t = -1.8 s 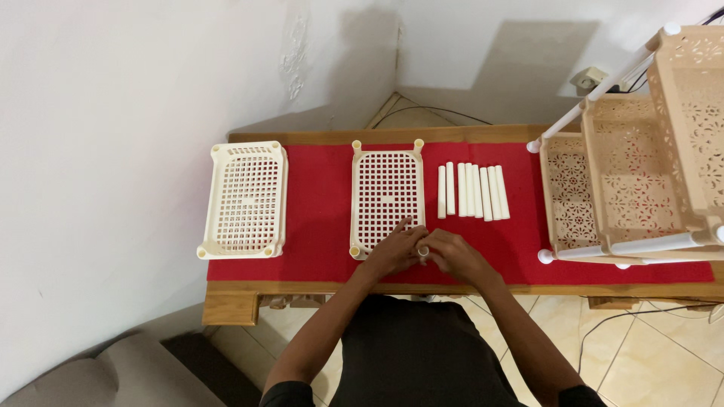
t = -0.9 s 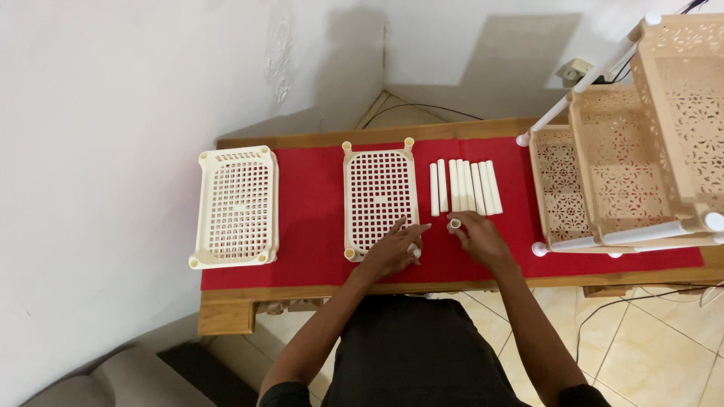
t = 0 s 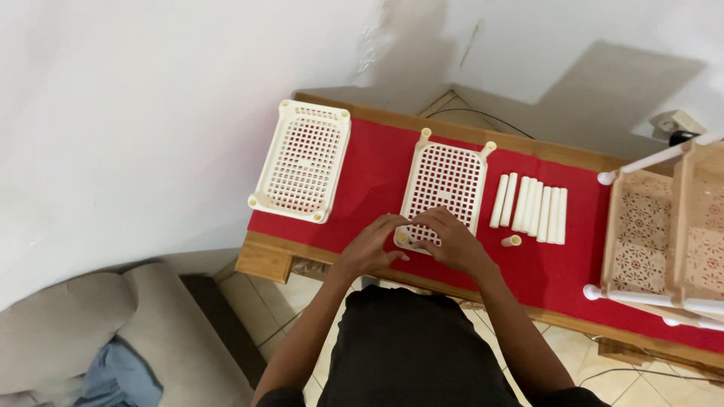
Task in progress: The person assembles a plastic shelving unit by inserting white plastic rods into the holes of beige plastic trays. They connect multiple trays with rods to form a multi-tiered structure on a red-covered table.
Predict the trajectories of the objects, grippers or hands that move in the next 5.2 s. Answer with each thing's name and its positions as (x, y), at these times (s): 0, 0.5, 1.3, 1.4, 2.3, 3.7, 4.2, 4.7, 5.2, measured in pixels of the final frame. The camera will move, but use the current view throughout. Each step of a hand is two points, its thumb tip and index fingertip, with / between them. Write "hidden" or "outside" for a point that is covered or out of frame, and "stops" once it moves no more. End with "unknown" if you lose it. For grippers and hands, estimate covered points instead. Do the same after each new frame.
short cream tube foot: (402, 237) (402, 238) (404, 238) (404, 238) (506, 231) (536, 246) stops
left hand: (408, 259)/(408, 220) (408, 247)/(413, 210) (409, 247)/(414, 212) (409, 248)/(413, 212) (483, 261)/(496, 225) (493, 184)/(490, 153) (488, 168)/(486, 140) stops
right hand: (414, 246)/(413, 223) (402, 249)/(400, 230) (402, 244)/(404, 234) (402, 245)/(402, 234) (501, 236)/(505, 221) (529, 184)/(535, 164) (494, 162)/(499, 142) (481, 155)/(489, 147) (487, 157)/(486, 145)

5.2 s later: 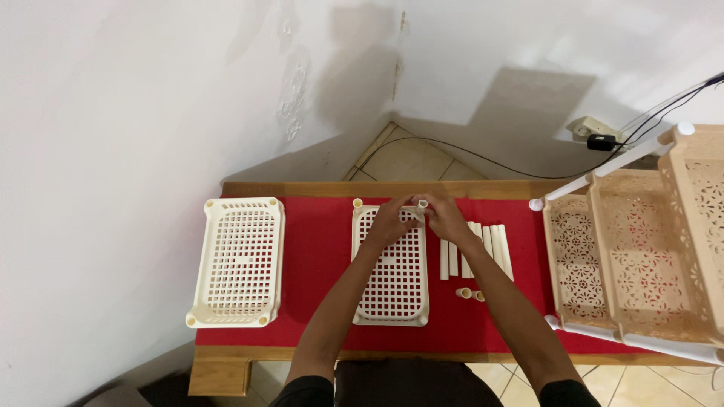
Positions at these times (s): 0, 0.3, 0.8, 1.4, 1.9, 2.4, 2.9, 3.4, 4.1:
short cream tube foot: (422, 206) (424, 190) (482, 230) (502, 291) (504, 302) stops
left hand: (422, 226)/(416, 197) (421, 226)/(415, 196) (467, 241)/(464, 209) (499, 298)/(506, 273) (471, 281)/(472, 254) (361, 244)/(351, 223) (368, 221)/(357, 198) (368, 216)/(365, 201) (375, 222)/(369, 202)
right hand: (420, 211)/(415, 200) (422, 194)/(428, 182) (471, 237)/(475, 221) (499, 300)/(500, 282) (500, 281)/(509, 260) (375, 238)/(377, 221) (367, 214)/(368, 196) (364, 212)/(365, 204) (363, 218)/(358, 204)

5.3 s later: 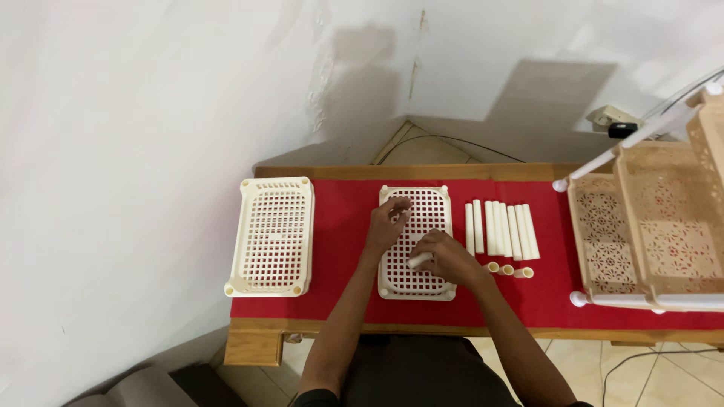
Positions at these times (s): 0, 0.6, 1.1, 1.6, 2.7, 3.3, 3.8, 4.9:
cream lattice plastic tray: (416, 242) (416, 242) (416, 242) (416, 242) (419, 226) (420, 203) (405, 207) (280, 241)
short cream tube foot: (420, 260) (556, 266) (547, 273) stops
left hand: (409, 211)/(409, 202) (522, 251)/(525, 239) (525, 248)/(526, 238) (488, 237)/(488, 228) (381, 214)/(385, 224) (383, 205)/(376, 189) (367, 208)/(364, 198) (247, 245)/(245, 238)
right hand: (415, 274)/(413, 260) (549, 271)/(557, 257) (542, 278)/(548, 264) (551, 258)/(549, 236) (457, 215)/(454, 233) (463, 211)/(463, 204) (447, 214)/(449, 203) (317, 241)/(321, 230)

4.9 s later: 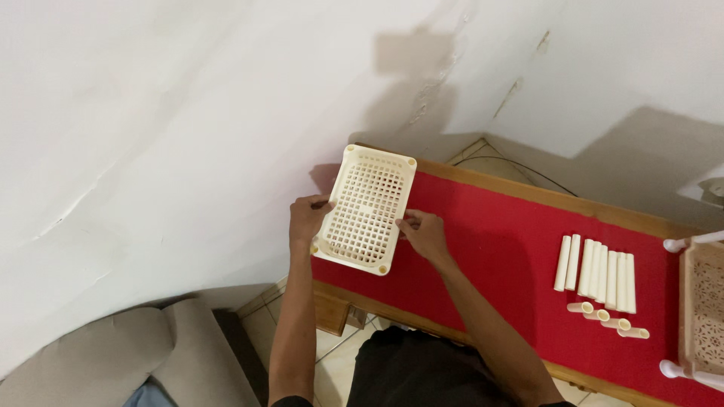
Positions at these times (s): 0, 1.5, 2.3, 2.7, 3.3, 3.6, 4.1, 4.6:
white plastic rod: (562, 263) (562, 263) (562, 263) (563, 258) (558, 255) (550, 253) (525, 243) (457, 221)
white plastic rod: (572, 262) (572, 262) (572, 262) (582, 258) (560, 261) (554, 259) (529, 249) (460, 224)
left hand: (332, 203)/(330, 196) (482, 199)/(477, 189) (561, 252)/(549, 244) (548, 255)/(540, 248) (546, 258)/(539, 249) (540, 257)/(534, 248) (519, 251)/(514, 239) (454, 224)/(452, 216)
right hand: (399, 221)/(403, 212) (516, 221)/(517, 210) (629, 272)/(628, 263) (570, 254)/(573, 250) (551, 256)/(554, 261) (539, 253)/(550, 262) (521, 244)/(527, 245) (453, 220)/(461, 218)

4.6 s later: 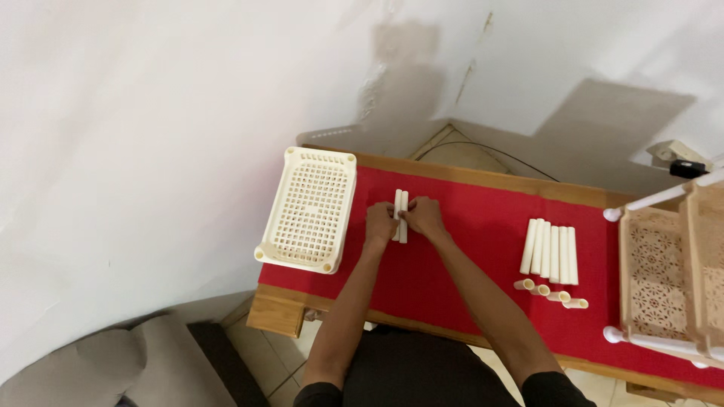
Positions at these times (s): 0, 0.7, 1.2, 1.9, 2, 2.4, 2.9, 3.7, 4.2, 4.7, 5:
white plastic rod: (397, 215) (375, 205) (374, 203) (363, 193) stops
white plastic rod: (404, 217) (393, 210) (381, 205) (370, 195) stops
white plastic rod: (528, 246) (528, 246) (528, 246) (528, 246) (528, 246) (528, 246) (528, 246) (532, 238) (531, 240) (531, 211) (462, 207)
white plastic rod: (572, 256) (572, 256) (572, 256) (572, 256) (572, 256) (572, 256) (572, 256) (566, 245) (576, 246) (545, 205) (484, 202)
left hand: (399, 217)/(397, 209) (374, 212)/(374, 204) (373, 212)/(373, 201) (375, 217)/(364, 196) (375, 217)/(363, 196) (377, 217)/(365, 196) (467, 216)/(464, 215) (531, 248)/(516, 240) (529, 247)/(510, 234) (526, 213)/(519, 207) (460, 205)/(453, 206)
right hand: (400, 214)/(409, 210) (399, 218)/(394, 210) (384, 224)/(386, 200) (377, 217)/(372, 193) (377, 217)/(371, 193) (380, 217)/(375, 192) (502, 212)/(508, 204) (548, 251)/(562, 260) (559, 250)/(568, 258) (530, 220)/(528, 216) (474, 213)/(479, 204)

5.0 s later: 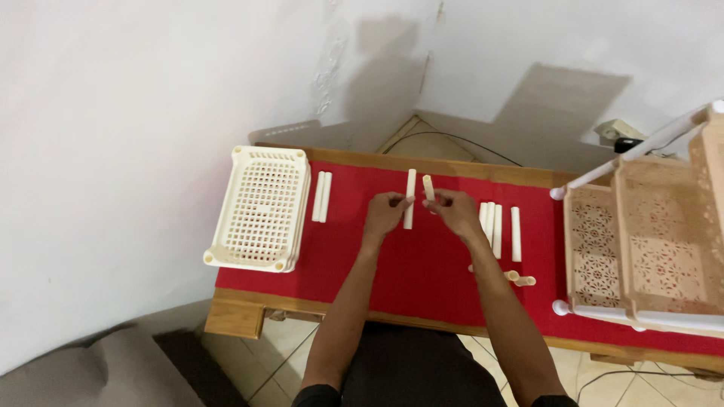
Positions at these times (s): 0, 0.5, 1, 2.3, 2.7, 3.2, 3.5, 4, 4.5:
white plastic rod: (409, 199) (334, 199) (331, 197) (328, 194) (329, 195) (332, 197) stops
white plastic rod: (430, 193) (366, 202) (349, 205) (336, 196) (335, 197) (339, 198) stops
left hand: (411, 198)/(406, 200) (343, 202)/(337, 213) (341, 203)/(333, 209) (330, 220)/(320, 191) (324, 222)/(323, 192) (329, 220)/(328, 192) (362, 201)/(364, 187) (451, 216)/(448, 212) (489, 231)/(473, 224)
right hand: (424, 204)/(430, 195) (366, 213)/(365, 191) (360, 220)/(349, 195) (339, 222)/(340, 190) (332, 225)/(337, 191) (336, 229)/(343, 193) (371, 214)/(375, 190) (492, 216)/(504, 208) (511, 238)/(523, 238)

